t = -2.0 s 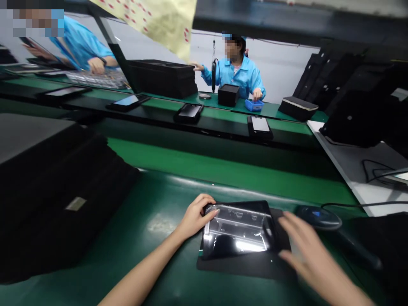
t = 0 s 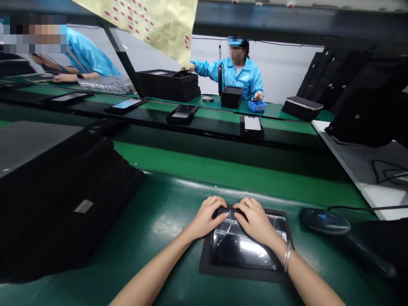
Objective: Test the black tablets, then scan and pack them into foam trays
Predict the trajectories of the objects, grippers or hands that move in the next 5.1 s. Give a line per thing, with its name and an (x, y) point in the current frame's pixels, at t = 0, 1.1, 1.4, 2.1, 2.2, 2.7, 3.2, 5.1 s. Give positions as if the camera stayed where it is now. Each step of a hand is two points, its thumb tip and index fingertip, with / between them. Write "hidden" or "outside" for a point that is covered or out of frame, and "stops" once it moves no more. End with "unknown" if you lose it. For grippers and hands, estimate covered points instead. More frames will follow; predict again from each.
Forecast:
black tablet with white label: (249, 240) (250, 238) (249, 238) (253, 240) (252, 240) (271, 216) (276, 237) (266, 233)
left hand: (227, 214)/(228, 209) (229, 214)/(229, 208) (230, 214)/(229, 208) (230, 216)/(231, 208) (231, 219)/(233, 209) (219, 189)/(230, 173) (227, 247)/(241, 191) (224, 188)/(221, 180)
right hand: (237, 213)/(233, 209) (293, 228)/(285, 223) (293, 244)/(286, 239) (284, 229)/(279, 218) (283, 232)/(278, 220) (311, 213)/(306, 199) (300, 211)/(302, 202) (351, 293)/(322, 224)

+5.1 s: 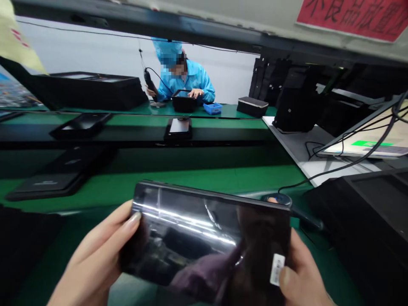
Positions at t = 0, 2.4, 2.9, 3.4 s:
black tablet with white label: (207, 247) (219, 278) (217, 276) (220, 236)
left hand: (158, 212)/(161, 201) outside/(163, 245) outside/(162, 243) (184, 224)/(182, 202)

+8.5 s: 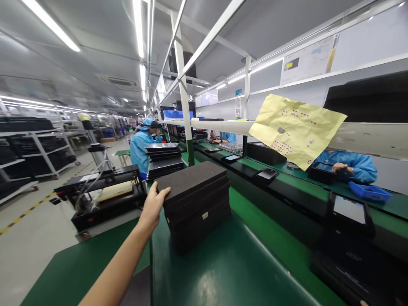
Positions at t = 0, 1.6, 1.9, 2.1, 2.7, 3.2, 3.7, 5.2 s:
black tablet with white label: (354, 268) hidden hidden outside outside outside outside outside

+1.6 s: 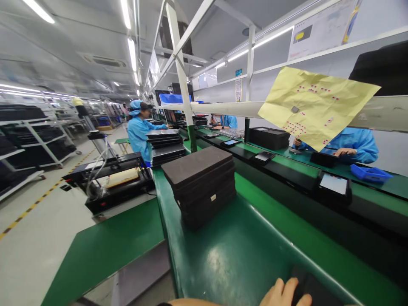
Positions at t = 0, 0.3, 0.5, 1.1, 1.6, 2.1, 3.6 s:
black tablet with white label: hidden hidden (321, 299) outside outside outside outside

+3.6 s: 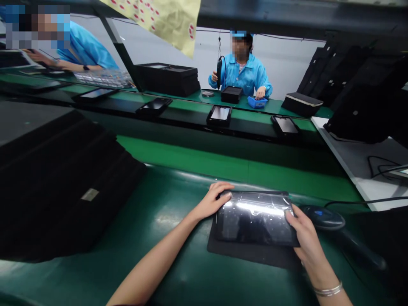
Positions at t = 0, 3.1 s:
black tablet with white label: (256, 218) (271, 215)
left hand: (231, 195)/(234, 188) (232, 173)/(228, 161)
right hand: (286, 210)/(281, 201) (269, 188)/(255, 170)

